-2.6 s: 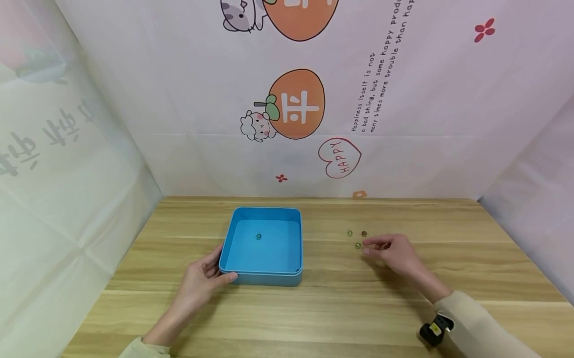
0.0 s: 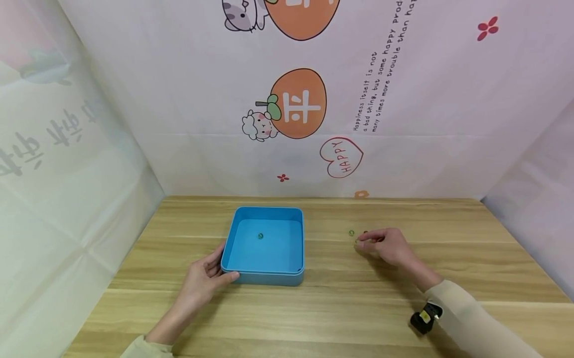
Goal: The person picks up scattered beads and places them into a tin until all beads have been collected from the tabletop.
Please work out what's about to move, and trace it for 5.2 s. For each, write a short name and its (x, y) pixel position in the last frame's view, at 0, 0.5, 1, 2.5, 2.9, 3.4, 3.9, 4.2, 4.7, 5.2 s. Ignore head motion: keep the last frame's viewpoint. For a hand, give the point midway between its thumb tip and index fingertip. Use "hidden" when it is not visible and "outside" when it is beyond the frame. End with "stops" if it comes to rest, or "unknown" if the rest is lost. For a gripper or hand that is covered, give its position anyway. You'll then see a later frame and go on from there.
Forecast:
pale green glass bead: (357, 243) (353, 239) (346, 232) (312, 221) (298, 219) (281, 218) (270, 220) (263, 222) (256, 226) (252, 231)
right hand: (363, 242) (359, 239) (351, 233) (318, 222) (305, 219) (289, 217) (276, 220) (270, 222) (263, 225) (260, 230)

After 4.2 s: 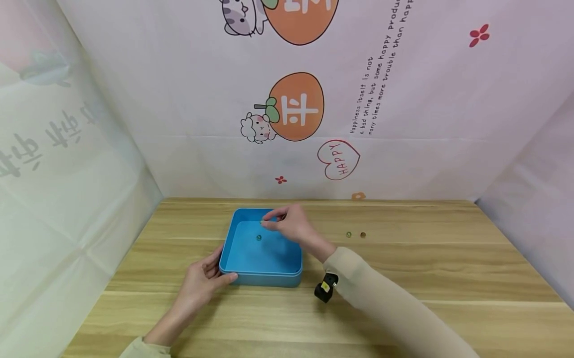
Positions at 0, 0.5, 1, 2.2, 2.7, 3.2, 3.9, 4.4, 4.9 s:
pale green glass bead: (262, 223) (255, 227) (250, 232) (250, 237) (257, 248) (257, 248) (257, 248) (257, 248) hidden
right hand: (268, 223) (261, 227) (258, 231) (258, 235) (264, 229) (298, 230) (354, 229) (370, 232) (370, 236)

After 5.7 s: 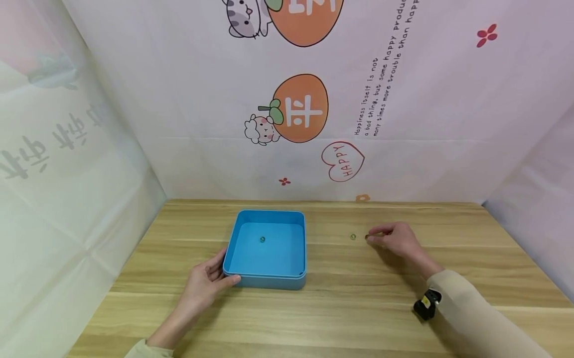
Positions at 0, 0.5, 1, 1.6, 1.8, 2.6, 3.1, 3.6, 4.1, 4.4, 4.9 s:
dark brown glass bead: (367, 237) (367, 237) (366, 238) (362, 236) (361, 236) (354, 235) (345, 231) (335, 226) (324, 222) (318, 220) (308, 217)
right hand: (374, 237) (374, 239) (372, 240) (369, 238) (368, 238) (359, 236) (352, 232) (342, 227) (331, 224) (326, 222) (314, 221)

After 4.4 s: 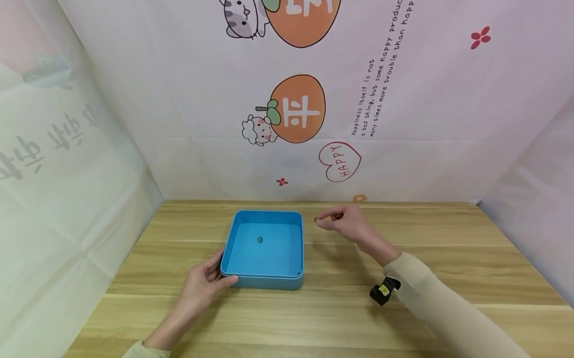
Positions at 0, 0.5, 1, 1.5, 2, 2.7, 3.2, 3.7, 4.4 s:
dark brown glass bead: (316, 220) (305, 218) (292, 216) (276, 216) (263, 221) (252, 232) (249, 238) (248, 240) (260, 255)
right hand: (323, 222) (312, 220) (297, 217) (282, 218) (270, 222) (261, 232) (258, 237) (257, 238) (266, 228)

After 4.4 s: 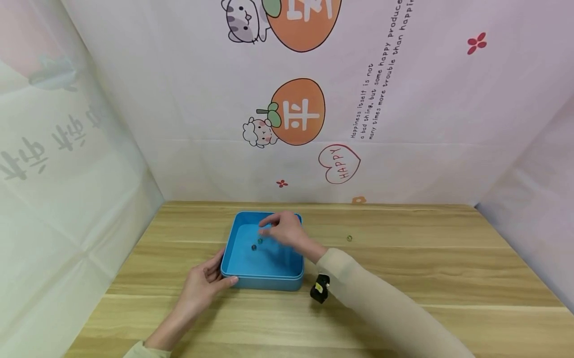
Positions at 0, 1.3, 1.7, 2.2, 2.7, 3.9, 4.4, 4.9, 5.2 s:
pale green glass bead: (350, 238) (350, 238) (350, 238) (349, 238) (346, 237) (329, 224) (315, 219) (293, 217) (283, 218)
right hand: (266, 228) (354, 230) (357, 236) (355, 238) (353, 237) (335, 224) (321, 220) (300, 217) (289, 218)

